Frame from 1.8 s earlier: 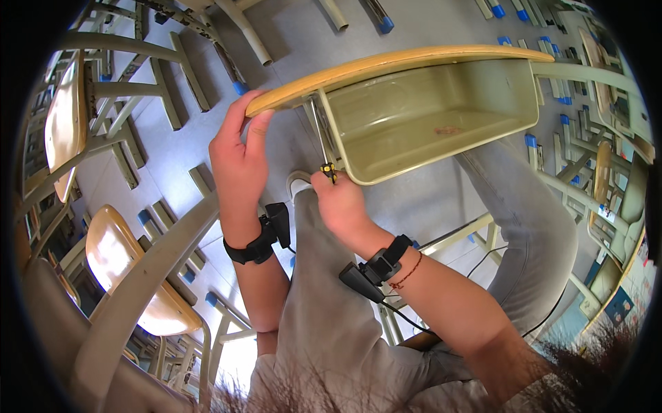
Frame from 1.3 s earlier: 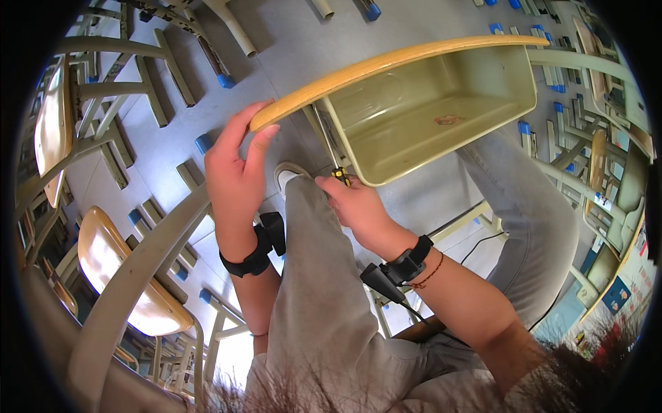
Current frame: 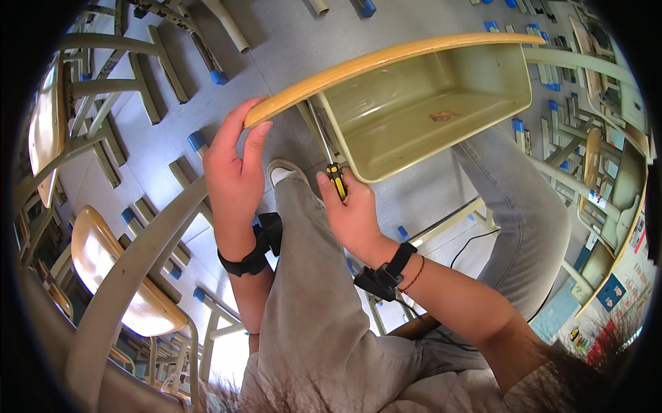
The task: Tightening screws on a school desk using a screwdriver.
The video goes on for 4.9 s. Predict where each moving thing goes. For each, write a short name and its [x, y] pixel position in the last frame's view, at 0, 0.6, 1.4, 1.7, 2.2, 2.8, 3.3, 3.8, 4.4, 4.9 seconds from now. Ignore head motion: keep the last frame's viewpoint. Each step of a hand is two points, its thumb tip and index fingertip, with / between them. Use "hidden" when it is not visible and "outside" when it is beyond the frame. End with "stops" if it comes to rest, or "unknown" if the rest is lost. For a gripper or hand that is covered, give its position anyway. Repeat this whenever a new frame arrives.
right hand: [320, 174]/[330, 180] [312, 175]/[323, 199] [309, 184]/[321, 191] [308, 185]/[321, 190] [309, 186]/[325, 191] [334, 172]/[349, 196] [336, 169]/[345, 195] [313, 179]/[328, 191] [304, 172]/[325, 191] [305, 169]/[318, 191]

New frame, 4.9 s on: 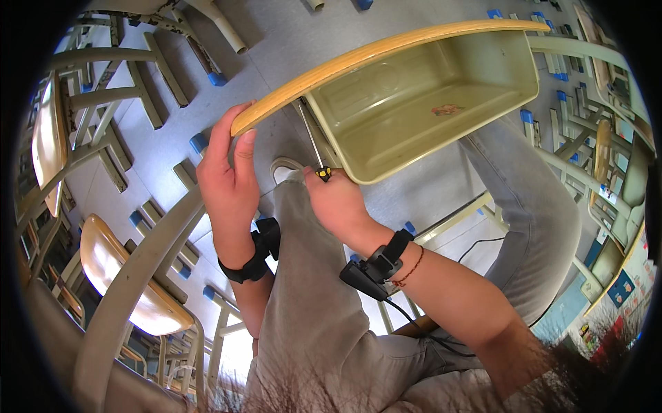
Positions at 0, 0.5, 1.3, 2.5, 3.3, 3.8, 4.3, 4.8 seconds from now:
right hand: [303, 171]/[317, 192] [336, 162]/[335, 194] [325, 166]/[328, 193] [321, 162]/[328, 194] [332, 163]/[331, 202] [336, 160]/[335, 196] [336, 158]/[324, 193] [343, 174]/[346, 202]

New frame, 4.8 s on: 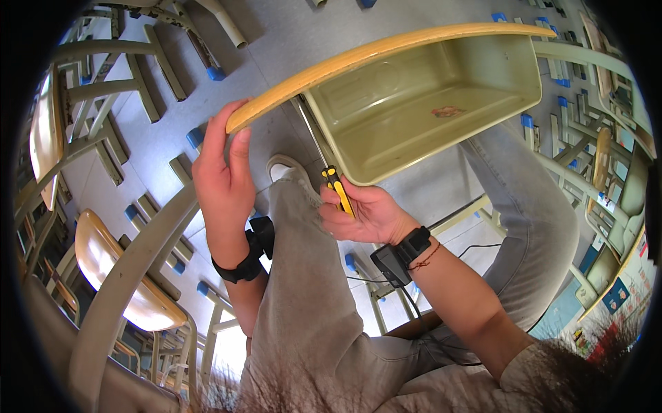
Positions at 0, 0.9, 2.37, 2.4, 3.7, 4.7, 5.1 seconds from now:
right hand: [341, 173]/[343, 202] [310, 182]/[329, 202] [320, 175]/[312, 202] [324, 172]/[313, 204] [324, 174]/[320, 201] [322, 180]/[321, 190] [333, 176]/[327, 206]

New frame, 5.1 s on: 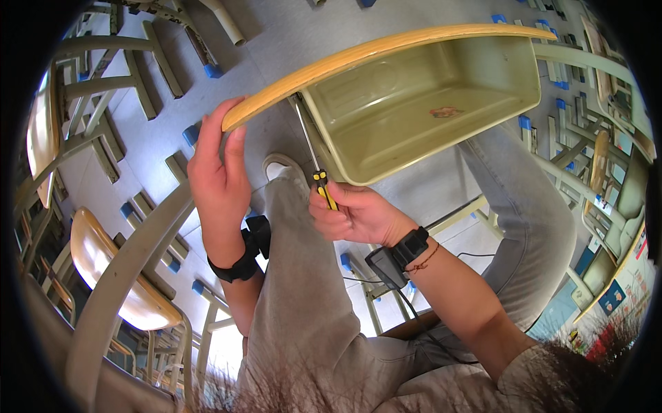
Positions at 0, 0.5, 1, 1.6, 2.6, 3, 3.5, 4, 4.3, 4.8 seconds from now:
right hand: [330, 175]/[324, 206] [335, 169]/[330, 200] [307, 181]/[307, 193] [316, 186]/[309, 201] [329, 176]/[318, 203] [326, 175]/[300, 185] [322, 177]/[308, 190] [316, 178]/[320, 189] [326, 173]/[315, 199] [329, 172]/[311, 191]

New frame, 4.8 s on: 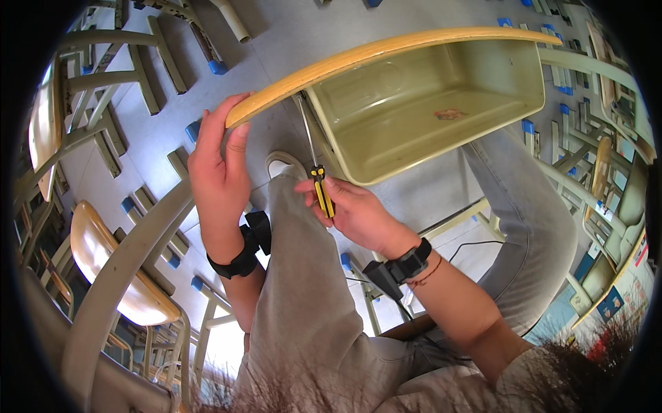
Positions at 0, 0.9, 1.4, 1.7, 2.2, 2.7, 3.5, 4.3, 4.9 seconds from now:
right hand: [330, 172]/[312, 191] [314, 188]/[319, 199] [326, 183]/[312, 197] [318, 182]/[311, 195] [317, 182]/[320, 190] [323, 183]/[318, 186] [327, 178]/[325, 192] [329, 173]/[324, 194] [330, 173]/[323, 192]

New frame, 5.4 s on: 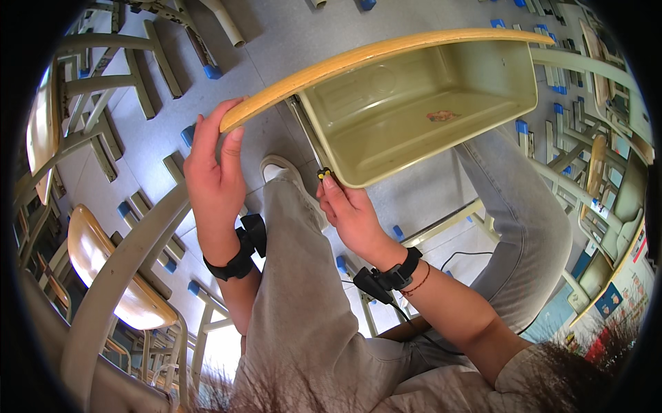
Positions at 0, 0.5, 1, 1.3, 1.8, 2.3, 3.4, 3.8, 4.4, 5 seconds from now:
right hand: [326, 175]/[319, 194] [317, 180]/[317, 194] [311, 186]/[300, 190] [316, 180]/[306, 191] [319, 182]/[310, 193] [319, 182]/[311, 192] [319, 176]/[308, 197] [326, 174]/[308, 193] stops

